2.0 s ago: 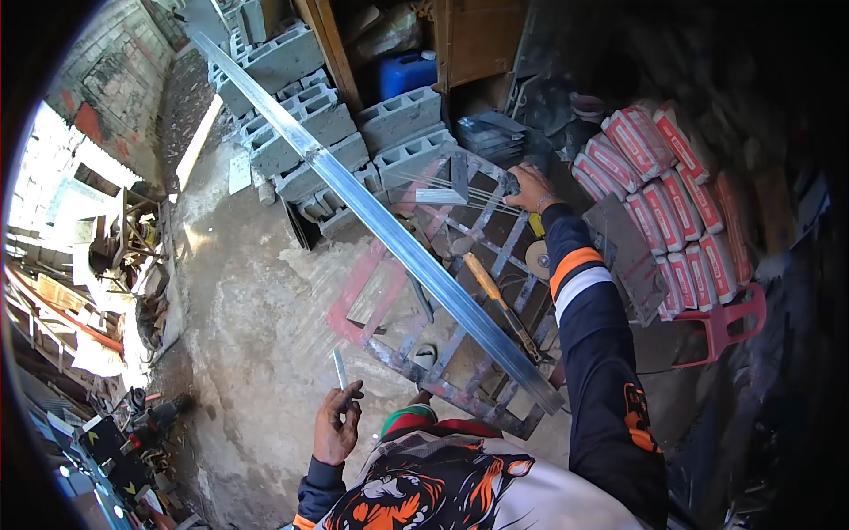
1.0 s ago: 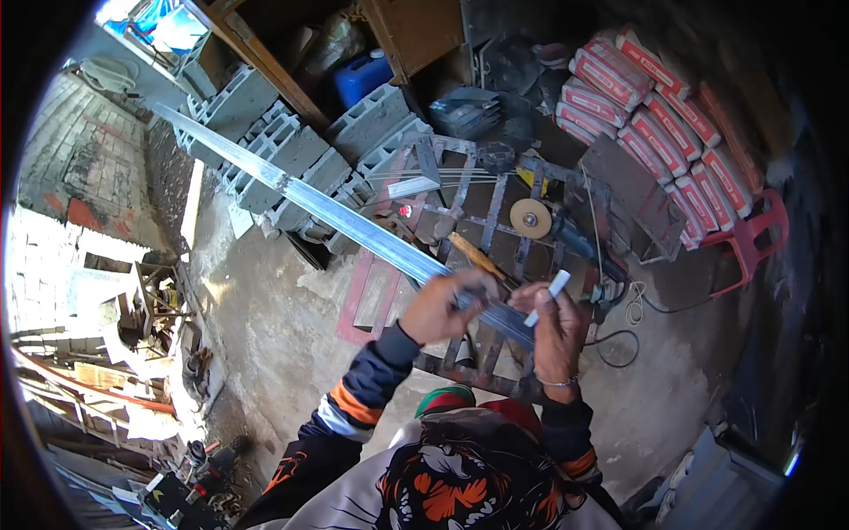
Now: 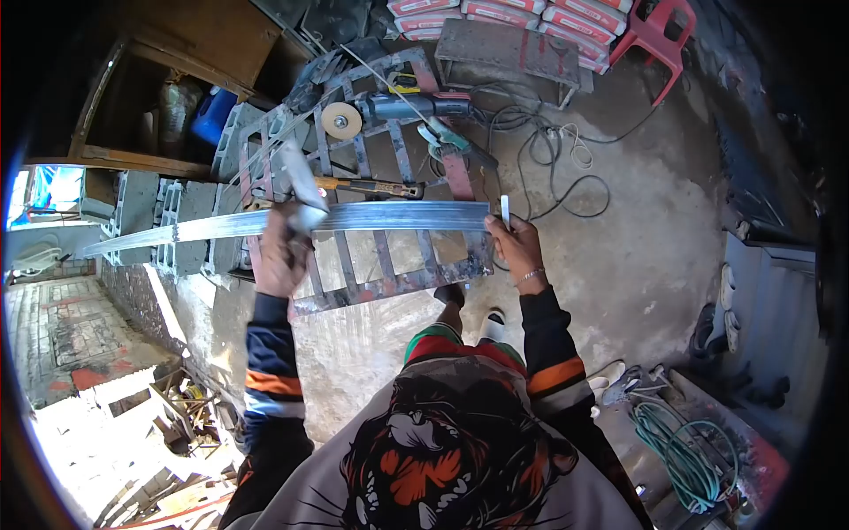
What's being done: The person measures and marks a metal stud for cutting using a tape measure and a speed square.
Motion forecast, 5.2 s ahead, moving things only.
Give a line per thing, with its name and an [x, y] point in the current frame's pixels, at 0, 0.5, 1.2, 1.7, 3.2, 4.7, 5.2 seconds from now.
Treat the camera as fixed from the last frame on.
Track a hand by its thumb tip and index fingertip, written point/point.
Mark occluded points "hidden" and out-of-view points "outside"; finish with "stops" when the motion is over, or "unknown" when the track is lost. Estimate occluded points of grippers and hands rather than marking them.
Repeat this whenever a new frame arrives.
long galvanized metal stud: [272, 221] [280, 249] [287, 253] [293, 256] stops
L-shaped metal square: [305, 192] [433, 273] [456, 269] stops
white chalk marker stick: [505, 213] [496, 270] [507, 282] [530, 355] [541, 365] [509, 334] [502, 303]
left hand: [301, 235]/[300, 206] [415, 316]/[432, 290] [429, 315]/[452, 296] [431, 315]/[453, 296] stops
right hand: [491, 219]/[489, 228] [482, 278]/[485, 280] [488, 286]/[485, 286] [532, 350]/[534, 338] [546, 354]/[534, 354] [503, 323]/[499, 321] [495, 294]/[493, 283]

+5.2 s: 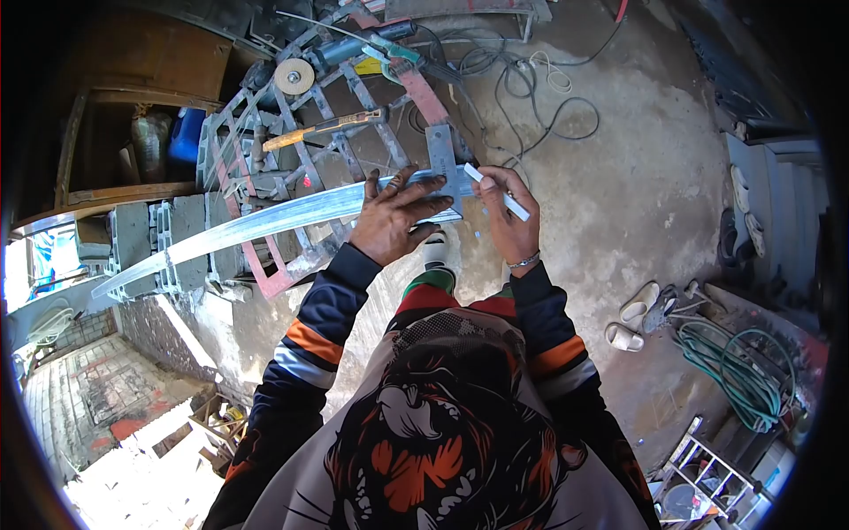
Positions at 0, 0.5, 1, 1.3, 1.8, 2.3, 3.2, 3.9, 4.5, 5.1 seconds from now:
long galvanized metal stud: [276, 219] [276, 219] [276, 219] [276, 219] [276, 219] [276, 219] [245, 229] [274, 228] stops
L-shaped metal square: [443, 170] [444, 168] [444, 168] [444, 169] [444, 168] [444, 170] hidden [283, 164] [281, 177] [263, 186]
white chalk marker stick: [497, 192] [483, 188] [476, 193] [487, 226] [483, 188] [485, 231] [478, 172] [360, 120] [346, 142] [341, 154]
left hand: [431, 231]/[449, 205] [431, 231]/[447, 206] [431, 231]/[446, 204] [432, 231]/[447, 204] [431, 232]/[447, 205] [429, 231]/[447, 205] [328, 147]/[295, 142] [336, 155]/[310, 146] [329, 146]/[304, 139] [268, 162]/[250, 171]
right hand: [486, 181]/[481, 173] [471, 182]/[472, 169] [464, 188]/[466, 174] [475, 220]/[475, 211] [472, 182]/[474, 171] [475, 231]/[475, 227] [458, 171]/[444, 165] [347, 129]/[347, 118] [330, 147]/[341, 143] [328, 160]/[336, 154]

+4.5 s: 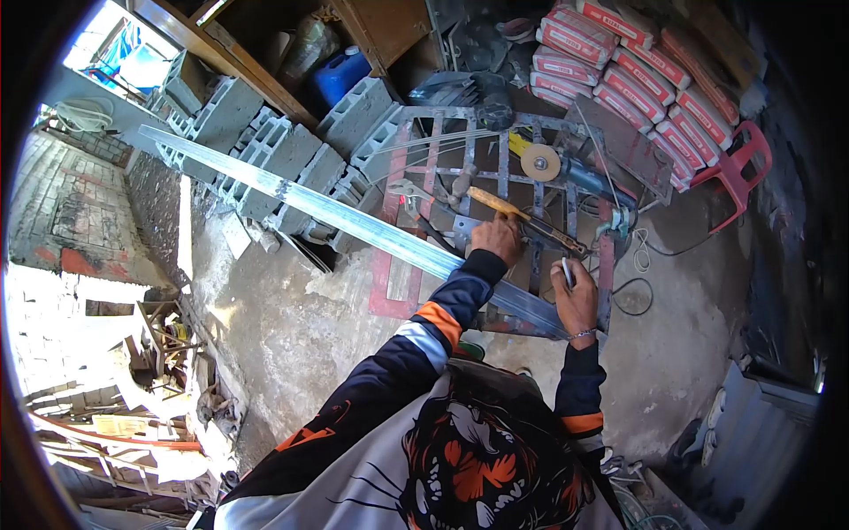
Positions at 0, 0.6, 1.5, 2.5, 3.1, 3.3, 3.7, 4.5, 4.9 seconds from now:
tape measure with green blade: [494, 117] [494, 117] [494, 117] [485, 110] [484, 365] [525, 404] [638, 467] [483, 310] [388, 220]
L-shaped metal square: [467, 228] [431, 209] stops
white chalk marker stick: [568, 273] [559, 279] [529, 252] [318, 374] [434, 377] [479, 404] hidden hidden hidden
left hand: [527, 243]/[508, 217] [469, 209]/[435, 192] [455, 194]/[447, 184] [296, 345]/[315, 338] [464, 372]/[464, 362] [514, 406]/[508, 396] [266, 331]/[278, 325] unknown
right hand: [556, 268]/[559, 267] [549, 275]/[552, 273] [524, 266]/[530, 238] [479, 121]/[479, 97] [475, 369]/[466, 342] [510, 422]/[511, 382] [642, 438]/[639, 420] unknown

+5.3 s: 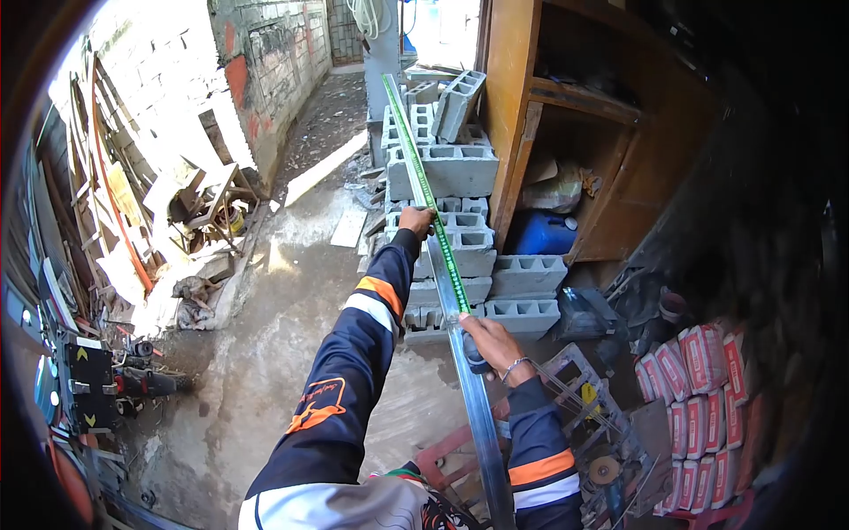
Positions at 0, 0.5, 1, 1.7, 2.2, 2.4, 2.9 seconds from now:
tape measure with green blade: [475, 352] [480, 371] [523, 518] outside stops
white chalk marker stick: hidden hidden hidden [440, 496] outside outside outside
left hand: [433, 209]/[437, 215] [440, 223]/[444, 230] [468, 329]/[467, 332] [489, 475]/[484, 468] [462, 517]/[456, 497] [456, 527]/[450, 510] outside/[441, 522]
right hand: [464, 315]/[467, 334] [470, 338]/[476, 358] [509, 520]/[515, 503] outside stops

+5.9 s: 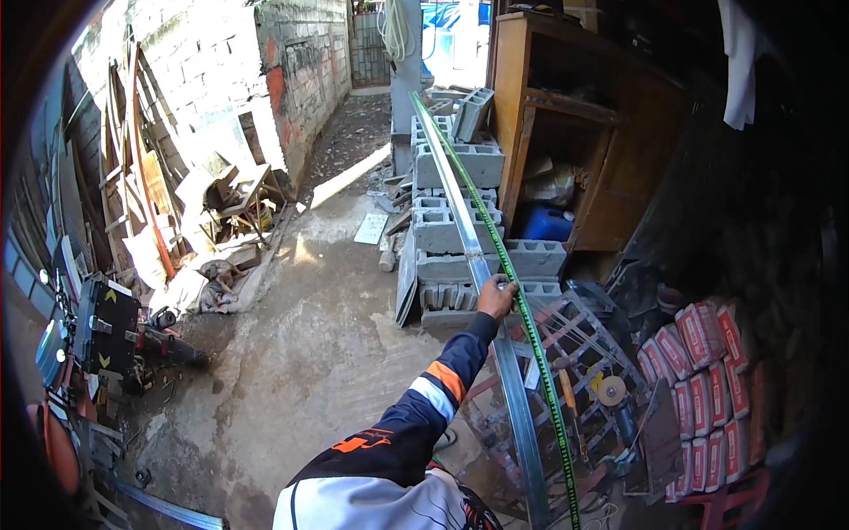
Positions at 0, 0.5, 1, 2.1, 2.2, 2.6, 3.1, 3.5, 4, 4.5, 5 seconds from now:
tape measure with green blade: hidden hidden [546, 385] outside outside outside outside outside [545, 477] [571, 363] [583, 305]

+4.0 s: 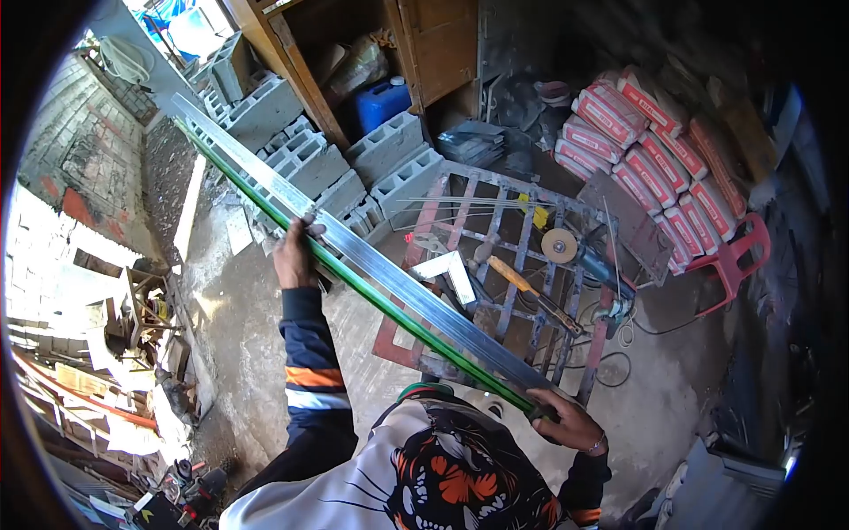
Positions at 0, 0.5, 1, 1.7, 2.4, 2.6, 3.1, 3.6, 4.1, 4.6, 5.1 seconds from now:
long galvanized metal stud: [352, 246] [352, 246] [352, 246] [352, 246] [352, 246] [352, 246] [398, 281] [422, 299] [421, 282] [414, 275] [401, 266]
tape measure with green blade: [545, 415] [491, 273] [467, 172] [457, 176] stops
L-shaped metal square: [451, 268] [451, 268] [451, 268] [451, 268] [468, 247] [466, 240] [464, 245] [479, 244] [566, 344] [558, 338] [575, 368]
white chalk marker stick: hidden hidden hidden [400, 309] [617, 427] [602, 425] [593, 407] stops
left hand: [296, 220]/[312, 221] [429, 334]/[431, 324] [369, 333]/[374, 324] [390, 296]/[401, 293] [466, 264]/[442, 240] [469, 264]/[439, 243] [465, 262]/[422, 235] [481, 274]/[466, 257] [548, 384]/[572, 365] [531, 379]/[557, 362] [541, 397]/[565, 388]
right hand: [535, 425]/[533, 391] [471, 278]/[502, 229] [455, 187]/[468, 157] [434, 237]/[441, 216] [603, 432]/[604, 433] [589, 425]/[587, 429] [577, 409]/[574, 414] [576, 415]/[574, 414] [587, 409]/[590, 403] stops

